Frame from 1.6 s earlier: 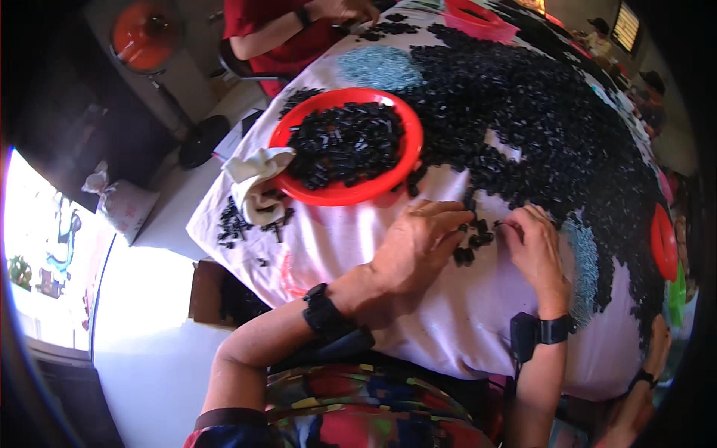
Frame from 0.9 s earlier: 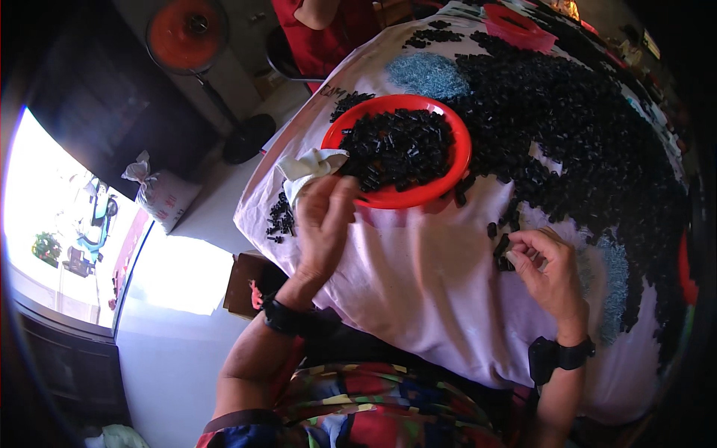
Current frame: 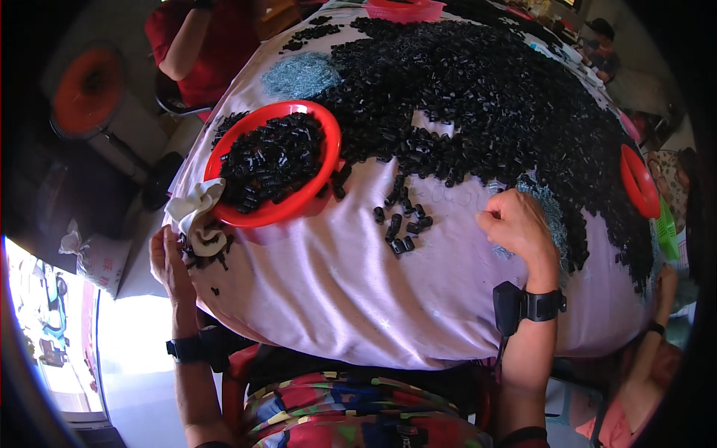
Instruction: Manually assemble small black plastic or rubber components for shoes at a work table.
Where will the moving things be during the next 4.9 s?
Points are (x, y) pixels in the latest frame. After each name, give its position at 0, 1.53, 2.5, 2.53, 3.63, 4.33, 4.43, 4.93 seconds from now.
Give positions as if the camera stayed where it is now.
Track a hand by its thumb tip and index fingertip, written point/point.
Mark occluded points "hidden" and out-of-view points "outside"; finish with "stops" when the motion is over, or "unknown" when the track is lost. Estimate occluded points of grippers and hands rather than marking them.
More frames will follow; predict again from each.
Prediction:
small black cylindrical plastic part: hidden hidden hidden hidden (388, 199) (393, 202) (395, 204) (402, 210)
left hand: (166, 228)/(170, 225) (384, 225)/(384, 211) (395, 212)/(415, 222) (395, 213)/(417, 221) (380, 200)/(394, 197) (384, 207)/(398, 202) (387, 208)/(401, 202) (396, 215)/(406, 206)
right hand: (484, 213)/(494, 220) (456, 206)/(452, 199) (416, 215)/(411, 204) (416, 215)/(411, 204) (453, 188)/(445, 169) (430, 209)/(425, 199) (432, 207)/(427, 197) (422, 202)/(416, 190)

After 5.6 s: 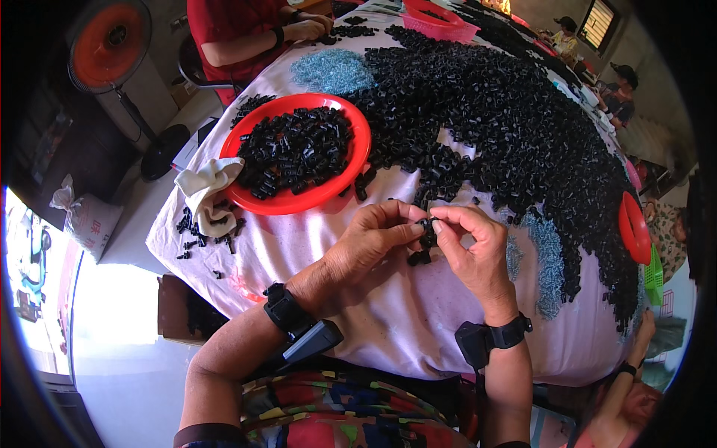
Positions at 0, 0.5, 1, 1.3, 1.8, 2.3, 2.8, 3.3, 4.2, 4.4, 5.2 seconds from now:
small black cylindrical plastic part: (425, 224) (424, 227) (425, 226) (427, 227) (428, 234) (424, 227) (427, 223) (432, 223) (443, 224) (442, 224) hidden
left hand: (423, 227)/(426, 219) (423, 232)/(427, 220) (425, 229)/(428, 224) (426, 233)/(428, 228) (422, 242)/(421, 236) (423, 227)/(424, 228) (426, 221)/(429, 230) (415, 211)/(425, 224) (413, 213)/(428, 226) (414, 213)/(428, 227) (278, 128)/(301, 135)
right hand: (438, 224)/(436, 209) (435, 224)/(433, 213) (437, 226)/(435, 212) (437, 227)/(436, 216) (437, 235)/(437, 227) (433, 237)/(426, 216) (425, 243)/(424, 210) (425, 234)/(432, 204) (431, 230)/(443, 203) (431, 230)/(442, 203) (448, 225)/(452, 224)

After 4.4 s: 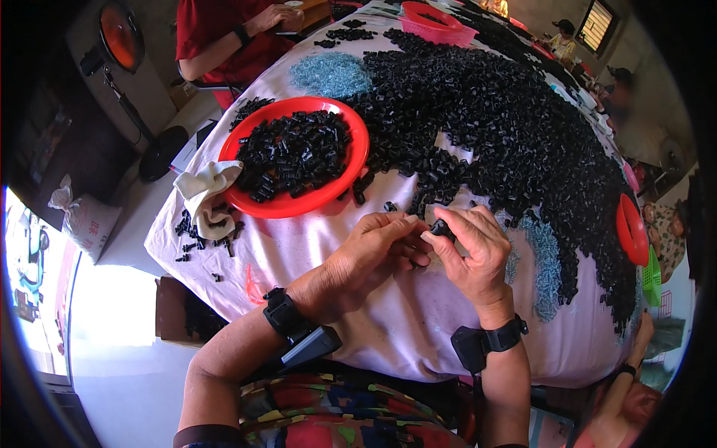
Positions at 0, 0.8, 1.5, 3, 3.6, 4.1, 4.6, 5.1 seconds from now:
left hand: (412, 216)/(425, 230) (277, 131)/(299, 138) (413, 269)/(420, 255) (412, 220)/(412, 222) (397, 248)/(398, 237) (421, 237)/(429, 234) (423, 239)/(429, 228) (422, 234)/(429, 224)
right hand: (429, 233)/(440, 207) (446, 229)/(450, 227) (493, 222)/(495, 229) (444, 231)/(441, 224) (442, 229)/(440, 220) (441, 226)/(439, 218) (437, 230)/(434, 222) (436, 234)/(428, 222)

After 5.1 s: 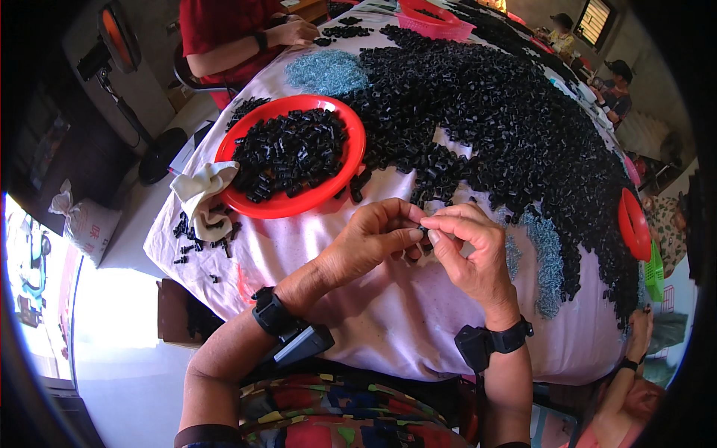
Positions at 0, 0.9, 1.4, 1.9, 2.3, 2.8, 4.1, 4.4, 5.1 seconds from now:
small black cylindrical plastic part: (422, 230) (390, 194) (387, 199) (389, 204) (373, 212) (389, 221) (407, 238) (409, 237) (410, 245)
left hand: (421, 232)/(428, 222) (384, 196)/(394, 189) (383, 200)/(389, 196) (389, 207)/(394, 203) (372, 215)/(379, 213) (388, 225)/(394, 219) (405, 241)/(409, 236) (406, 241)/(410, 236) (405, 248)/(409, 247)
right hand: (434, 231)/(426, 219) (423, 235)/(419, 219) (449, 219)/(447, 212) (447, 224)/(438, 213) (453, 227)/(446, 211) (453, 223)/(451, 214) (422, 236)/(412, 224) (423, 236)/(417, 225) (420, 244)/(418, 238)

